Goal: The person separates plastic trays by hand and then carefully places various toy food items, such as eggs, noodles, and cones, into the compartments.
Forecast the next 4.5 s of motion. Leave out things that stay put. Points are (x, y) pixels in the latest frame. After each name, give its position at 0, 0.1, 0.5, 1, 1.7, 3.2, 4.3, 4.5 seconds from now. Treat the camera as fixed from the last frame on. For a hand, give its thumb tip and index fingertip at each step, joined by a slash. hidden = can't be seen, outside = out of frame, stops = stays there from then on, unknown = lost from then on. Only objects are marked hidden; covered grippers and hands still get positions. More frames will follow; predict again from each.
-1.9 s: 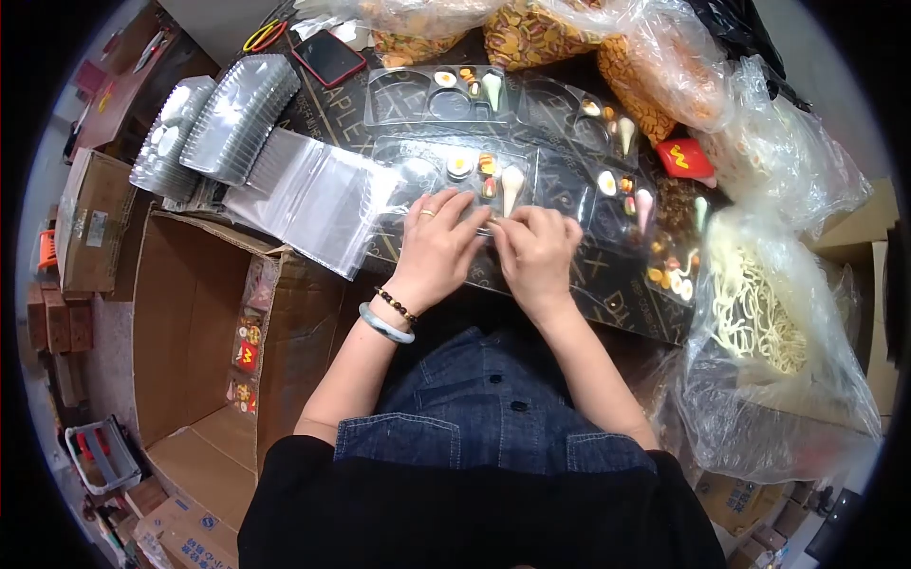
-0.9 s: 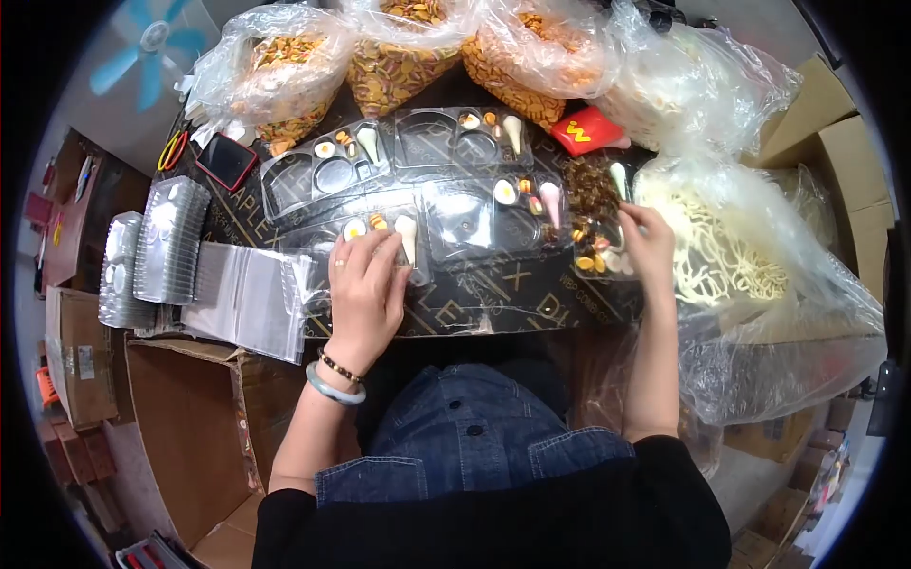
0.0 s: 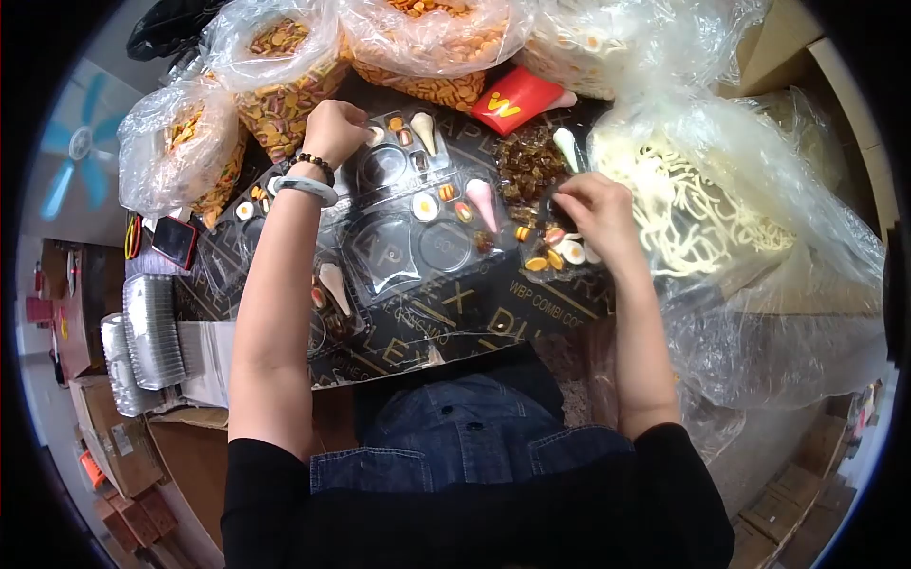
small brown toy cola bottle: (557, 196) (560, 195) (549, 221) (565, 213) (531, 220) (270, 235) stops
left hand: (363, 132)/(363, 119) (361, 134)/(362, 125) (353, 116)/(352, 112) (411, 152)/(409, 148) (439, 181)/(411, 174) (267, 251)/(269, 239) (337, 354)/(308, 311) (353, 346)/(317, 304)
right hand: (560, 196)/(562, 192) (565, 198)/(569, 196) (547, 226)/(556, 221) (566, 216)/(567, 208) (547, 208)/(540, 198) (269, 232)/(271, 227) (464, 271)/(459, 243) (456, 287)/(452, 251)

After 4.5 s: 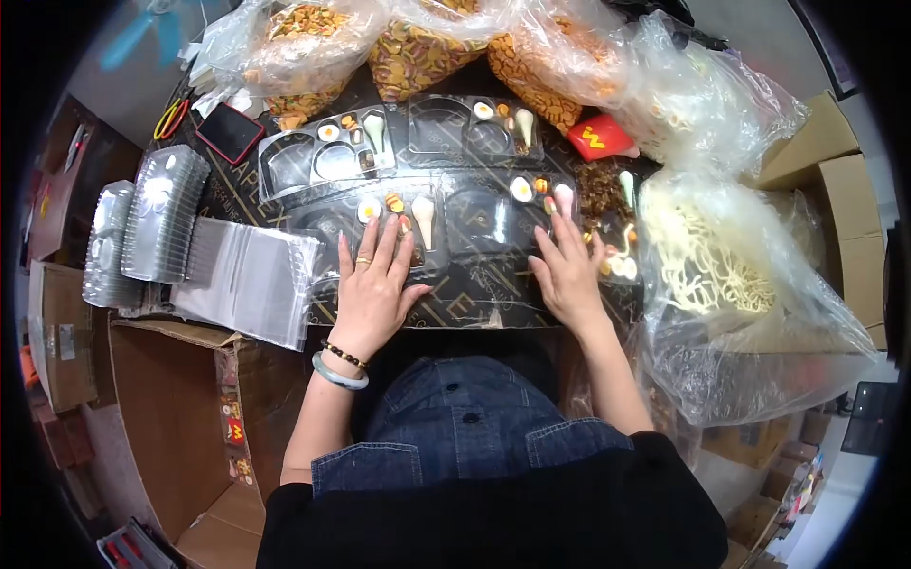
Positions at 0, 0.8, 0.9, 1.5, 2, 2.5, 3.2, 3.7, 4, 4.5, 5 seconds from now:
handful of toy pizza slices: hidden hidden hidden (300, 32) (355, 131) (477, 201) (506, 226) (496, 220) (495, 218) (473, 255) (485, 208)
left hand: (423, 289)/(408, 236) (301, 32)/(312, 29) (324, 30)/(324, 29) (309, 18)/(303, 14) (351, 84)/(356, 85) (457, 173)/(470, 171) (508, 205)/(509, 193) (504, 200)/(503, 194) (509, 212)/(506, 206) (487, 248)/(489, 237) (501, 203)/(499, 201)
right hand: (534, 263)/(541, 231) (532, 276)/(540, 248) (533, 277)/(541, 247) (532, 270)/(538, 248) (491, 252)/(507, 207) (495, 202)/(497, 199) (538, 219)/(541, 215) (543, 223)/(549, 217) (533, 218)/(537, 209) (430, 177)/(446, 172) (550, 207)/(552, 202)

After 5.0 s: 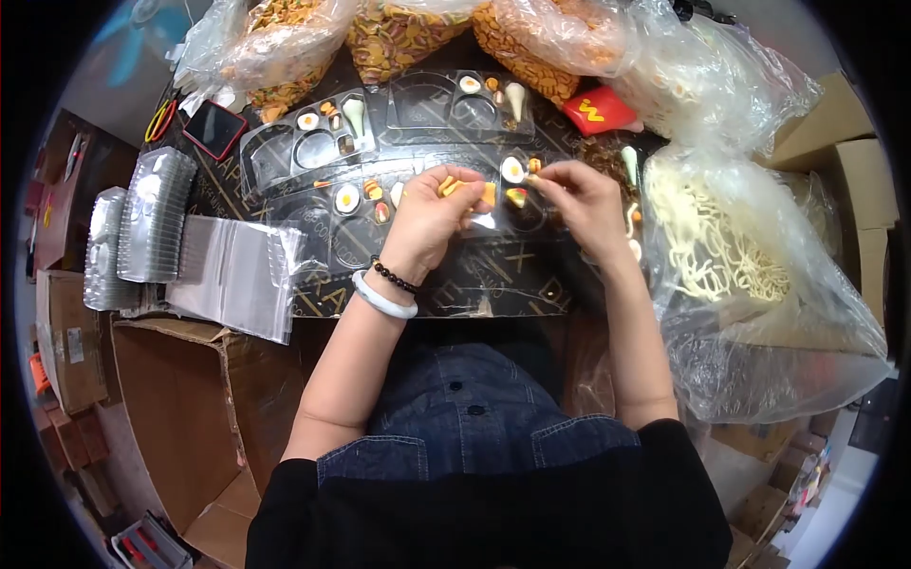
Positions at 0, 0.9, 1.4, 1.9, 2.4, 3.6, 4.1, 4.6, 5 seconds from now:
handful of toy pizza slices: (467, 189) (481, 182) (487, 195) (494, 200) (483, 192) (477, 189) stops
left hand: (484, 182)/(482, 181) (509, 179)/(506, 180) (503, 206)/(496, 199) (510, 211)/(514, 185) (511, 203)/(510, 196) (503, 201)/(503, 195) (500, 208)/(490, 205) (506, 194)/(486, 198) (495, 198)/(490, 195)
right hand: (540, 185)/(541, 180) (521, 200)/(520, 192) (540, 217)/(542, 209) (528, 212)/(528, 198) (546, 214)/(544, 210) (528, 214)/(524, 209) (539, 214)/(539, 209) (526, 215)/(533, 214) (527, 198)/(533, 194)

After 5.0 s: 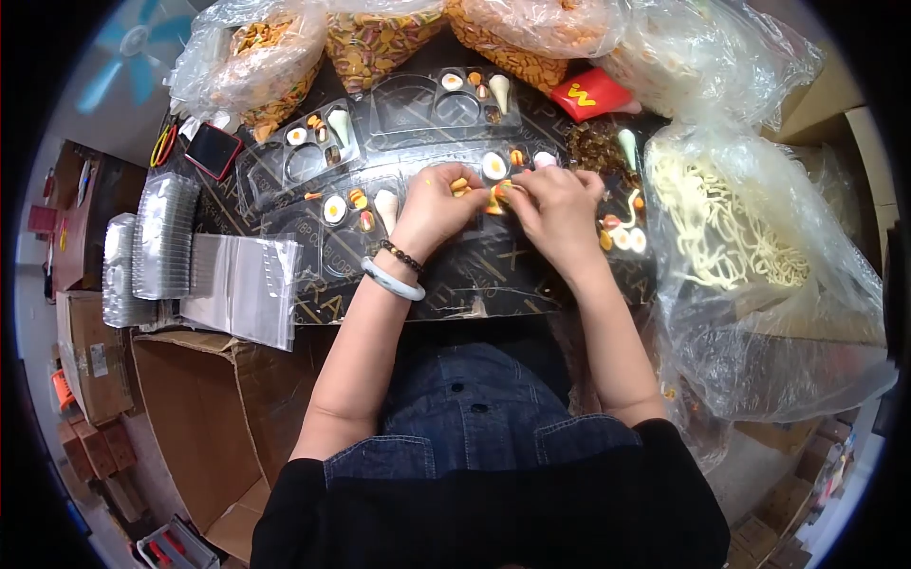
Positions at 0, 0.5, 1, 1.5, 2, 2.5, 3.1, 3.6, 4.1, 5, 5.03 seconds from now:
handful of toy pizza slices: (460, 186) (466, 193) (443, 218) (477, 241) (509, 262) (483, 214) (470, 205) (472, 201) (467, 193) (472, 204) (472, 203)
left hand: (483, 195)/(477, 192) (489, 209)/(480, 200) (460, 200)/(466, 199) (487, 237)/(496, 207) (541, 274)/(527, 284) (499, 217)/(493, 204) (492, 214)/(483, 216) (488, 211)/(484, 205) (499, 205)/(488, 210) (493, 209)/(487, 201) (493, 210)/(487, 201)
right hand: (513, 193)/(518, 189) (506, 208)/(506, 203) (509, 221)/(507, 213) (514, 239)/(509, 227) (570, 247)/(567, 249) (531, 234)/(529, 227) (508, 203)/(505, 194) (500, 239)/(508, 237) (521, 238)/(522, 230) (510, 230)/(515, 230) (509, 230)/(514, 228)

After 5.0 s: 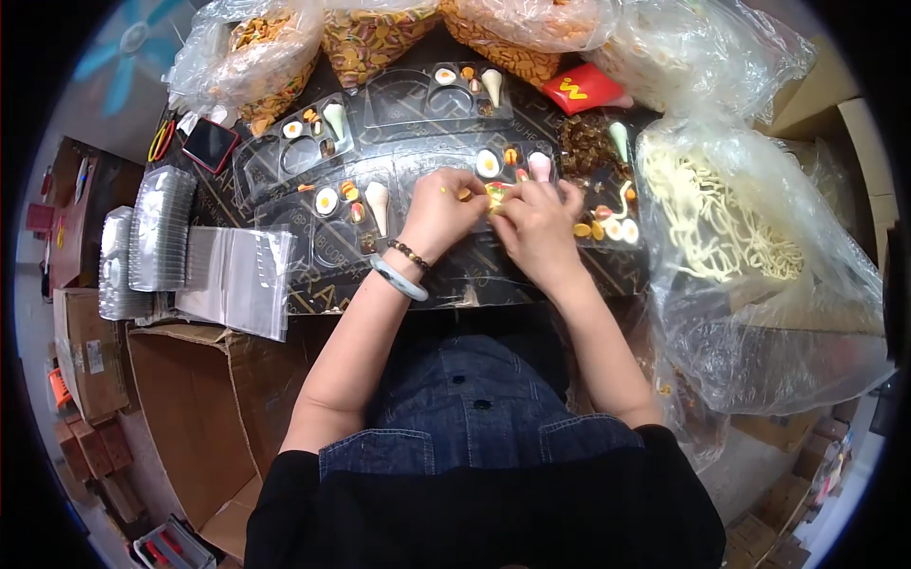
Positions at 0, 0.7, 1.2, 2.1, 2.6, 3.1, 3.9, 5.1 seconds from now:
handful of toy pizza slices: (464, 193) (465, 192) (467, 194) (466, 195) (443, 153) (422, 102) (421, 95) (428, 82)
left hand: (484, 200)/(478, 192) (484, 200)/(478, 194) (491, 209)/(479, 195) (485, 208)/(480, 195) (462, 149)/(468, 122) (442, 99)/(441, 102) (429, 98)/(438, 75) (425, 70)/(440, 69)
right hand: (501, 219)/(506, 217) (503, 221)/(509, 218) (551, 225)/(548, 211) (498, 241)/(505, 212) (487, 142)/(484, 125) (458, 87)/(456, 97) (430, 89)/(427, 86) (434, 80)/(432, 74)

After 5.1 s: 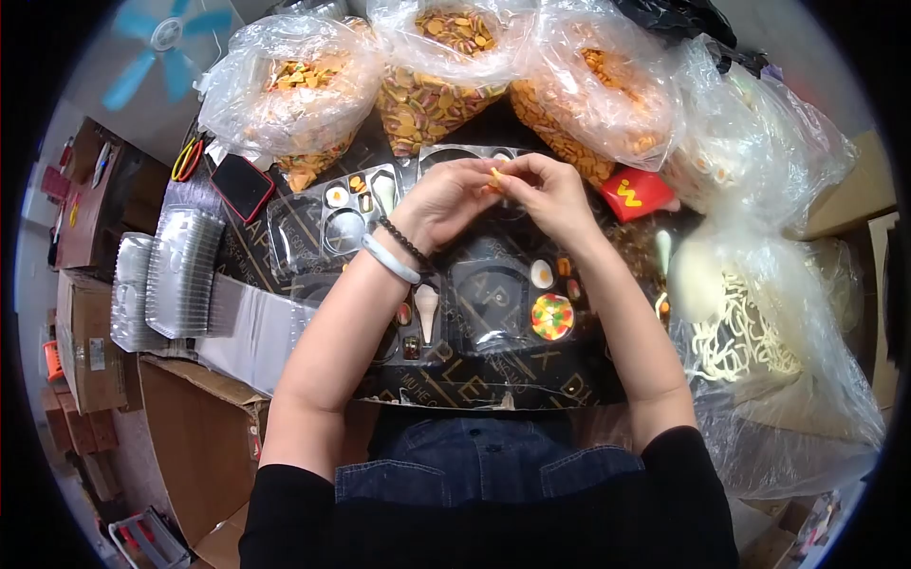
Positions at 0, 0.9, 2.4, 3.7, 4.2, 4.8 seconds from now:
handful of toy pizza slices: (494, 179) (489, 187) (490, 194) (508, 200) stops
left hand: (493, 166)/(508, 165) (492, 193)/(488, 189) (482, 206)/(486, 188) (491, 209)/(493, 203) (490, 233)/(496, 211) (490, 231)/(504, 206)
right hand: (502, 180)/(499, 170) (514, 187)/(536, 191) (514, 196)/(512, 194) (524, 213)/(529, 210) (527, 223)/(524, 217) (525, 204)/(519, 193)

